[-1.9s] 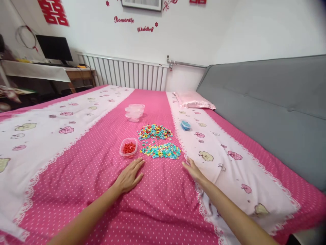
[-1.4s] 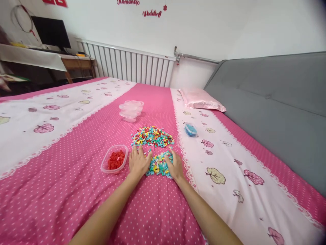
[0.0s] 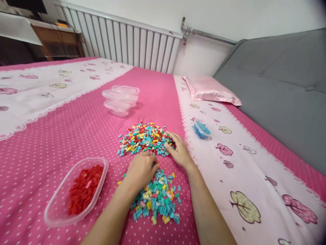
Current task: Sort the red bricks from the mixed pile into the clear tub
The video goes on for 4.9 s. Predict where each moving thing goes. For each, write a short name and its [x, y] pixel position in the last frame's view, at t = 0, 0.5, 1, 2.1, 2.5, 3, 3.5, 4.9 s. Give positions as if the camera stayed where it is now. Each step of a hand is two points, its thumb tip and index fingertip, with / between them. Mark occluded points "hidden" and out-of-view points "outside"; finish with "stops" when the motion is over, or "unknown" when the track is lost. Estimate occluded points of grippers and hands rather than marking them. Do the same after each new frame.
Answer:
left hand: [157, 163]/[156, 165] [157, 170]/[154, 176] [173, 177]/[174, 179] [155, 159]/[155, 158] [159, 161]/[161, 160] [158, 159]/[159, 157] [159, 155]/[160, 153] [146, 147]/[155, 145]
right hand: [166, 144]/[165, 133] [177, 154]/[170, 152] [182, 153]/[179, 144] [192, 148]/[188, 145] [188, 151]/[184, 150] [188, 158]/[183, 153] [189, 156]/[187, 155] [184, 154]/[183, 149]

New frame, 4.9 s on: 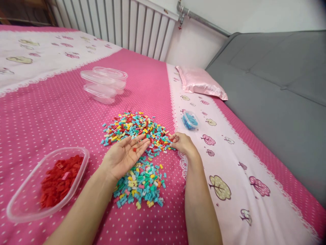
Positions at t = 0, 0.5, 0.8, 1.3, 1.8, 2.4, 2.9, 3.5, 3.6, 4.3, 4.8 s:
right hand: [171, 145]/[170, 140] [171, 140]/[170, 134] [171, 138]/[170, 134] [174, 138]/[170, 133] [173, 136]/[170, 132] [166, 136]/[164, 134] [173, 133]/[171, 130] [171, 144]/[170, 143] [167, 141]/[166, 140] [155, 154]/[150, 152] [154, 142]/[152, 140]

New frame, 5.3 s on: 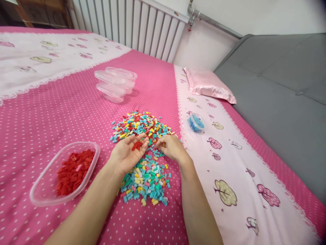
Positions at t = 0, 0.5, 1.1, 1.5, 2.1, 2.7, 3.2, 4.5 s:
right hand: [161, 147]/[155, 148] [159, 145]/[156, 144] [176, 141]/[171, 139] [174, 145]/[165, 140] [165, 144]/[164, 141] [173, 138]/[170, 134] [170, 135]/[164, 130] [167, 145]/[163, 139]

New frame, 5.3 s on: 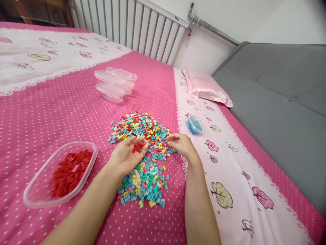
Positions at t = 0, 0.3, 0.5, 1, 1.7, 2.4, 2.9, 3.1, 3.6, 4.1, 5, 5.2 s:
handful of red bricks: [138, 147] [142, 148] [145, 151] [140, 148] [142, 149] stops
left hand: [137, 139]/[141, 136] [140, 139]/[148, 138] [144, 141]/[153, 139] [139, 140]/[145, 135] [140, 140]/[147, 136] [140, 141]/[144, 135] [140, 140]/[146, 136] [139, 140]/[148, 138] stops
right hand: [168, 143]/[166, 139] [163, 145]/[160, 140] [157, 146]/[153, 140] [172, 149]/[167, 147] [163, 141]/[162, 139] [168, 158]/[166, 157] [162, 142]/[161, 141] [163, 133]/[161, 125] [165, 146]/[163, 145] [166, 144]/[165, 144] [161, 148]/[158, 148] [160, 153]/[158, 153]

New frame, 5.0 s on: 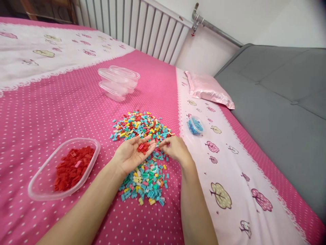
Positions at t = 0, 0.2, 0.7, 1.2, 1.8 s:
handful of red bricks: [144, 147] [144, 147] [144, 148] [142, 146] [121, 142]
left hand: [140, 138]/[149, 136] [140, 138]/[150, 137] [141, 138]/[150, 136] [141, 138]/[148, 136] [117, 125]/[121, 131]
right hand: [162, 147]/[159, 147] [161, 151]/[159, 152] [158, 137]/[157, 136] [174, 129]/[173, 127] [164, 153]/[157, 149]

